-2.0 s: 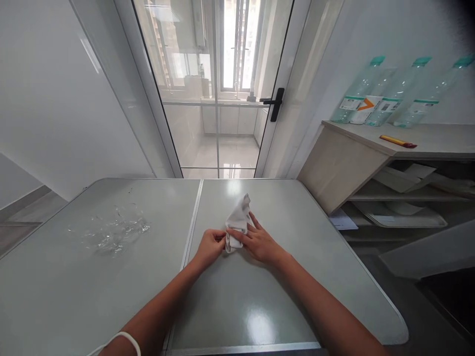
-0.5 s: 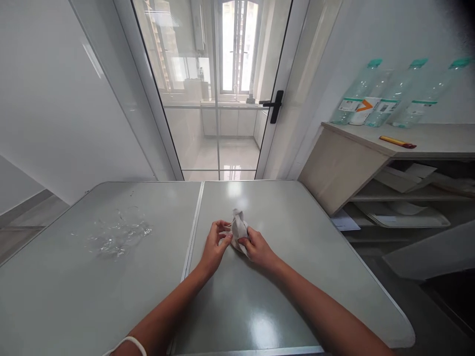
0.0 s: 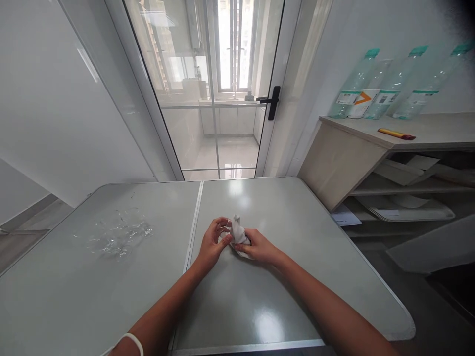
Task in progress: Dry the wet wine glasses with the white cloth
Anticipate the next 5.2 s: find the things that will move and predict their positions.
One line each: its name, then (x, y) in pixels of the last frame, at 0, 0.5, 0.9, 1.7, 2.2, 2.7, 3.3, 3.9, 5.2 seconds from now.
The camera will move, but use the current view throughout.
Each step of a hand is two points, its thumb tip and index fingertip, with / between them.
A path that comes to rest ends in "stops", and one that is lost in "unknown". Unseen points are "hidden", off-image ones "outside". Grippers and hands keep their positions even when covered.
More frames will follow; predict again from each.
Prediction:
white cloth: (238, 233) (241, 233) (239, 230) (238, 246) (233, 248) (259, 224) (265, 218) (247, 235) (249, 245)
clear wine glass: (230, 232) (231, 231) (234, 235) (225, 231) (228, 226) (268, 201) stops
clear wine glass: (140, 225) (140, 225) (140, 225) (140, 225) (140, 225) (140, 225) (127, 228) (180, 211) (238, 245)
left hand: (231, 234)/(227, 221) (230, 237)/(228, 220) (234, 245)/(227, 224) (230, 231)/(221, 214) (230, 228)/(222, 210) (176, 215)/(168, 202) (145, 218)/(139, 215) (178, 210)/(177, 208) (238, 248)/(240, 237)
right hand: (235, 243)/(236, 244) (242, 229)/(242, 236) (241, 228)/(238, 225) (253, 254)/(234, 243) (249, 255)/(228, 237) (270, 232)/(260, 217) (275, 227)/(265, 215) (248, 232)/(246, 223) (253, 262)/(240, 223)

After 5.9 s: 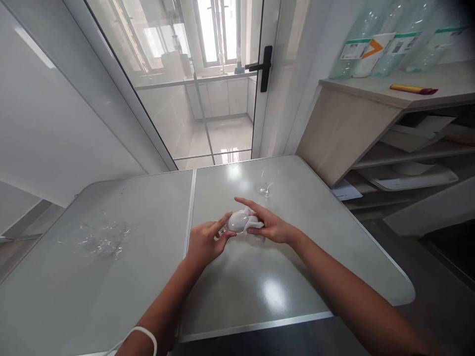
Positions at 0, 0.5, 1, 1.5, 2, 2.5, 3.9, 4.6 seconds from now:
white cloth: (243, 222) (247, 224) (247, 223) (246, 224) (250, 226) (245, 222) (258, 210) (264, 196)
left hand: (233, 232)/(232, 214) (233, 228)/(238, 234) (236, 229)/(235, 227) (231, 226)/(231, 234) (237, 234)/(234, 217) (236, 233)/(231, 217) (236, 229)/(232, 215) (227, 225)/(224, 211)
right hand: (247, 232)/(237, 199) (243, 230)/(233, 208) (246, 217)/(237, 199) (241, 233)/(230, 211) (257, 239)/(237, 202) (244, 235)/(235, 205) (256, 207)/(258, 196) (256, 201)/(258, 194)

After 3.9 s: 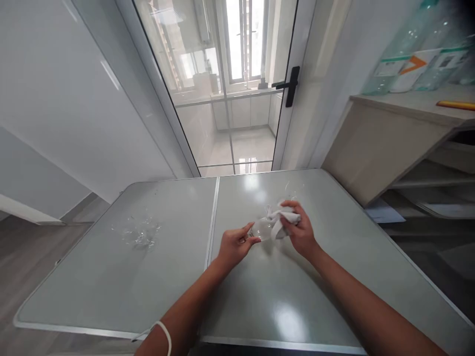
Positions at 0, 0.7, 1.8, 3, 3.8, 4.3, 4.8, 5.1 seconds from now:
white cloth: (282, 221) (288, 207) (266, 232) (272, 223) (272, 235) (272, 236) (271, 237) (265, 234)
clear wine glass: (261, 229) (251, 224) (258, 231) (262, 225) (261, 231) (259, 236) (259, 236) (256, 232)
left hand: (258, 237)/(253, 223) (249, 232)/(246, 218) (254, 233)/(254, 236) (259, 238)/(258, 232) (257, 239)/(255, 236) (257, 242)/(259, 246) (253, 239)/(251, 248) (249, 231)/(242, 246)
right hand: (281, 217)/(282, 207) (280, 212)/(282, 205) (263, 240)/(255, 216) (267, 233)/(263, 210) (268, 226)/(261, 213) unknown

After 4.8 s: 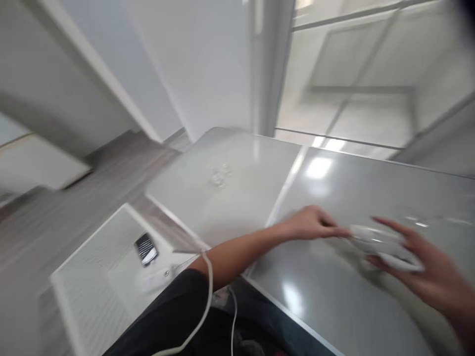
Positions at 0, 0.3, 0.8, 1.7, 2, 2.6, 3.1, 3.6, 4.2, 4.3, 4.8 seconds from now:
white cloth: (390, 251) (384, 243) (400, 242) (391, 252) (397, 244) (425, 239) (392, 220) (422, 242) (404, 251) (391, 246) (399, 232)
clear wine glass: (369, 239) (365, 233) (370, 234) (377, 258) (375, 250) (370, 215) (361, 214) (370, 221) (396, 278) (404, 279) (362, 206)
left hand: (356, 239)/(340, 243) (355, 226)/(328, 236) (360, 229)/(340, 239) (361, 246)/(339, 252) (355, 245)/(352, 244) (345, 220)/(342, 218) (350, 210)/(339, 221) (352, 215)/(341, 226) (363, 263)/(379, 262) (362, 263)/(383, 262) (343, 209)/(336, 214)
right hand: (368, 258)/(369, 226) (373, 245)/(369, 223) (392, 253)/(384, 216) (412, 272)/(380, 234) (392, 249)/(380, 231) (448, 228)/(432, 228) (388, 243)/(404, 209) (457, 240)/(467, 221) (394, 242)/(396, 258) (398, 239)/(385, 248) (401, 237)/(404, 218)

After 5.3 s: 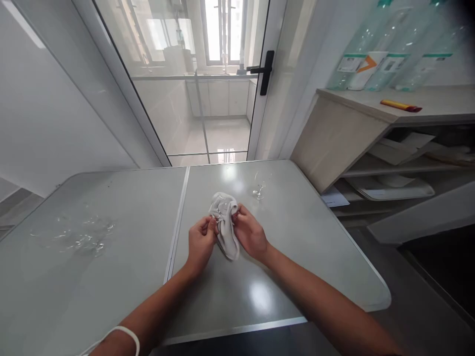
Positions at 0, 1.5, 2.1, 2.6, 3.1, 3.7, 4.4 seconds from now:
white cloth: (226, 226) (228, 240) (223, 255) (229, 251) (234, 248) (233, 219) (232, 232)
clear wine glass: (220, 211) (219, 218) (220, 230) (213, 224) (214, 222) (205, 221) (221, 235)
left hand: (218, 219)/(218, 231) (221, 227)/(222, 235) (216, 223)/(212, 205) (208, 223)/(217, 208) (209, 222)/(215, 210) (207, 234)/(197, 210) (226, 249)/(218, 223)
right hand: (236, 216)/(232, 218) (221, 222)/(218, 223) (216, 239)/(216, 236) unknown

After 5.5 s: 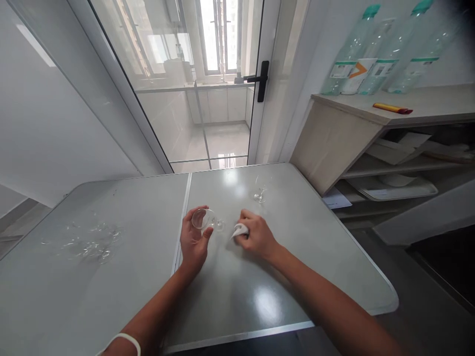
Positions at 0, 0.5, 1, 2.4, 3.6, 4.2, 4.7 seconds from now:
white cloth: (239, 231) (252, 237) (259, 232) (226, 238) (228, 232) (233, 232) (232, 225)
clear wine glass: (209, 222) (208, 219) (225, 203) (238, 192) stops
clear wine glass: (93, 250) (93, 250) (93, 250) (77, 261) (223, 237) (219, 247) (225, 232)
left hand: (214, 228)/(202, 210) (218, 223)/(206, 207) (216, 220)/(198, 203) (106, 247)/(67, 264) (222, 246)/(222, 229) (215, 242)/(220, 255) (227, 241)/(224, 231)
right hand: (238, 235)/(239, 239) (233, 256)/(213, 235) (236, 240)/(225, 220) (231, 230)/(228, 227) (231, 240)/(224, 219) (233, 248)/(221, 240) (230, 224)/(224, 212)

